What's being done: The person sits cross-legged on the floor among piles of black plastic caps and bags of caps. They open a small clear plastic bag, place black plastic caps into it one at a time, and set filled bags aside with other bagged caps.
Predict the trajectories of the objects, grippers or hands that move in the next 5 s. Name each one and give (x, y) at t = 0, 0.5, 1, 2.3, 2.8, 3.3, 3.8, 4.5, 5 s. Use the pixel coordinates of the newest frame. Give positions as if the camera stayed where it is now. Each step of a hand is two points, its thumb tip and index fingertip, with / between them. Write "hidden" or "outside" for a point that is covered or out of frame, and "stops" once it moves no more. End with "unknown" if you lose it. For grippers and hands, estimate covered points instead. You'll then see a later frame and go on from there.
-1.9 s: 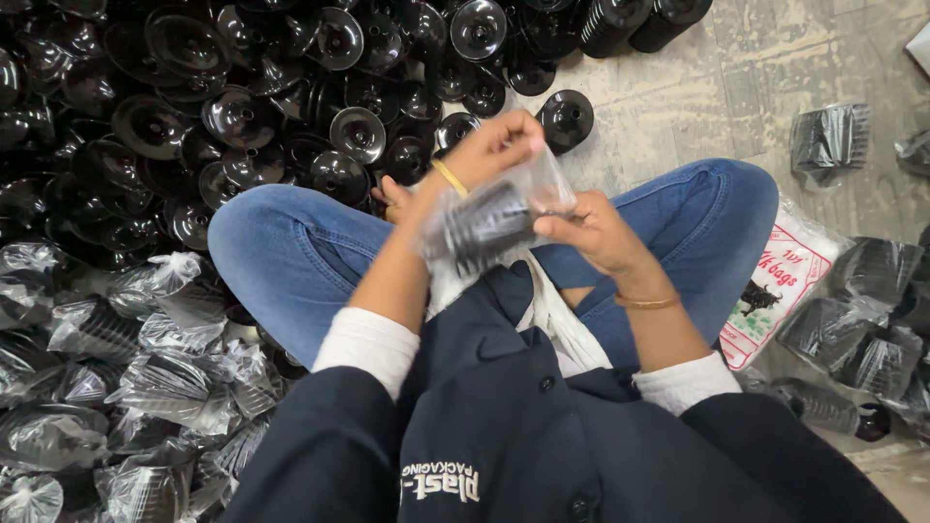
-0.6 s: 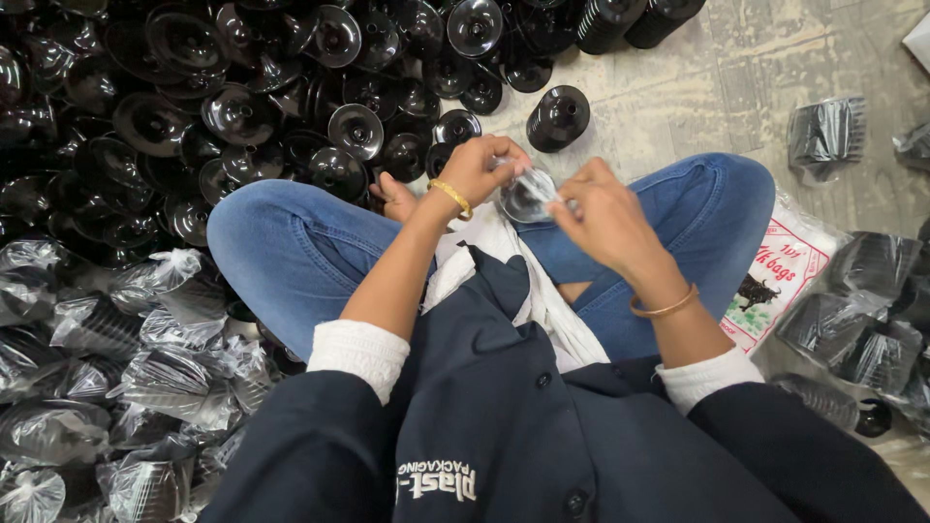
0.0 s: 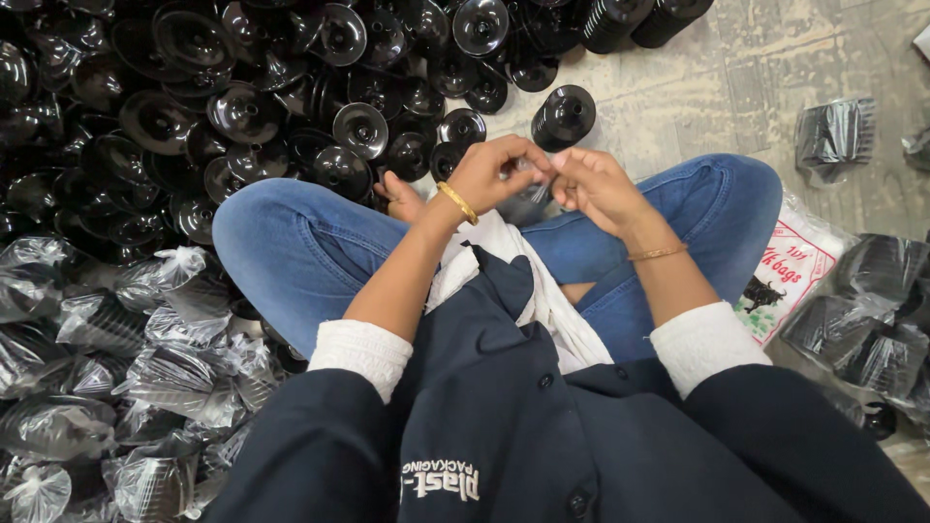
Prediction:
clear bag filled with stacked black caps: (529, 198) (528, 192) (523, 205) (508, 203) (515, 192) (521, 197) (526, 201) (529, 196) (534, 203)
left hand: (534, 174)/(543, 164) (514, 182)/(548, 164) (508, 193)/(541, 189) (519, 192)/(525, 180) (518, 198)/(538, 161) (526, 185)/(523, 150) (531, 180)/(534, 174) (521, 172)/(518, 166) (536, 188)/(540, 177)
right hand: (558, 160)/(549, 169) (548, 175)/(543, 164) (545, 176)/(540, 174) (541, 185)/(530, 193) (542, 197)/(533, 191) (537, 184)/(540, 177) (546, 183)/(552, 179) (536, 218)/(542, 217) (551, 184)/(551, 178)

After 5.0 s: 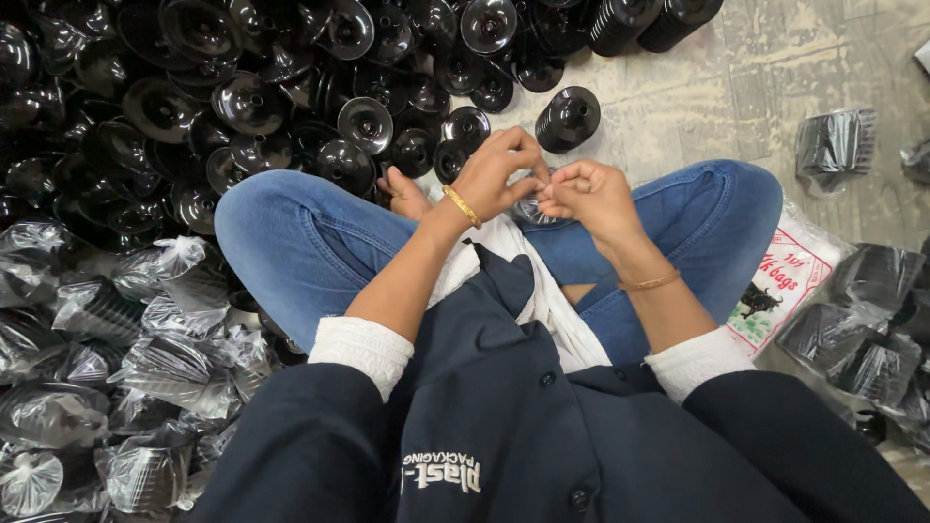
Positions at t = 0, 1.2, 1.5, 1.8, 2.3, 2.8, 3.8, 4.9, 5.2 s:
stack of black plastic caps: (568, 119) (568, 119) (568, 119) (568, 119) (568, 119) (568, 119) (568, 119) (564, 117) (538, 145)
left hand: (538, 189)/(542, 178) (538, 178)/(546, 160) (535, 180)/(547, 177) (533, 184)/(532, 180) (525, 180)/(526, 173) (528, 178)/(531, 178) (522, 173)/(523, 166) (554, 145)/(574, 95) (518, 176)/(533, 131)
right hand: (553, 185)/(553, 180) (555, 187)/(556, 178) (549, 192)/(545, 186) (549, 196)/(546, 189) (543, 195)/(548, 182) (550, 181)/(553, 176) (562, 187)/(563, 179) outside (775, 228)/(769, 209)

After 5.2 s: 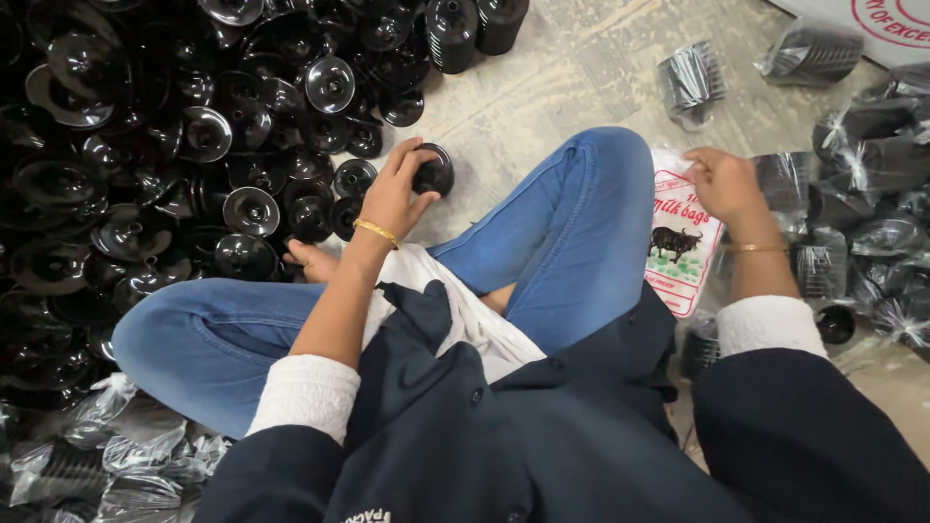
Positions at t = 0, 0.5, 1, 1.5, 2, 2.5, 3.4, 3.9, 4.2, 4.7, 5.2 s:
small clear plastic bag: hidden hidden hidden hidden (685, 165) (709, 142) (432, 258) (442, 262) (442, 258) (458, 247) (455, 256)
left hand: (438, 200)/(434, 156) (410, 195)/(398, 141) (389, 184)/(375, 136) (391, 187)/(379, 142) (393, 190)/(384, 144) (395, 183)/(383, 143) (434, 195)/(445, 192) (432, 183)/(441, 178) (430, 185)/(438, 180) (407, 174)/(418, 186) (401, 170)/(415, 180)
right hand: (695, 166)/(683, 150) (691, 167)/(700, 150) (684, 178)/(687, 157) (680, 172)/(677, 158) (686, 182)/(681, 164) (741, 134)/(743, 124) (461, 195)/(464, 180) (462, 210)/(463, 204) (465, 206)/(471, 200) (487, 178)/(485, 195) (491, 173)/(479, 182)

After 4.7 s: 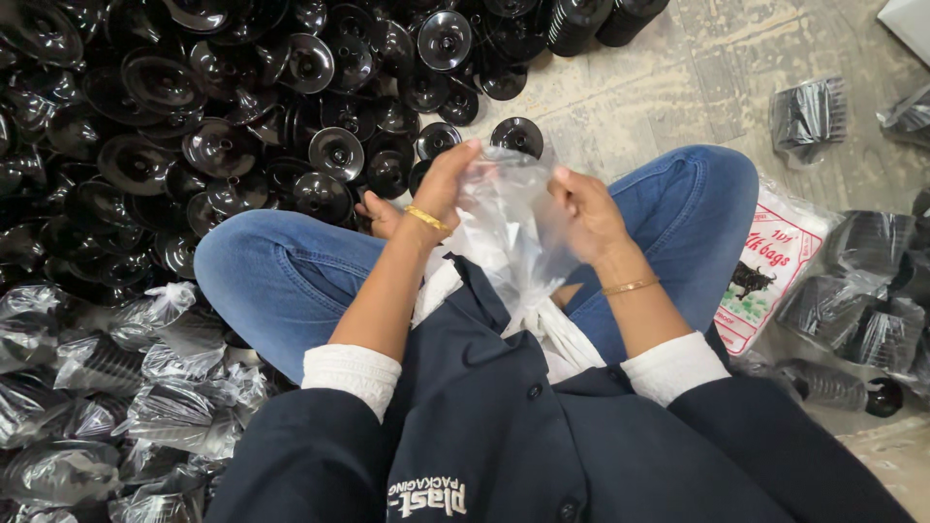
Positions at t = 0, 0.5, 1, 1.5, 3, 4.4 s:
stack of black plastic caps: (516, 141) (516, 141) (516, 141) (516, 141) (511, 190) (514, 200)
small clear plastic bag: (511, 232) (509, 241) (525, 215) (519, 185) (518, 182) (519, 197)
left hand: (478, 148)/(486, 163) (475, 143)/(486, 156) (487, 142)/(476, 162) (487, 140)/(477, 147) (508, 147)/(511, 156) (521, 193)/(537, 171)
right hand: (559, 170)/(552, 187) (567, 166)/(552, 172) (566, 133)/(568, 132) (536, 132)/(529, 123) (551, 210)/(550, 202) (546, 183)/(538, 173)

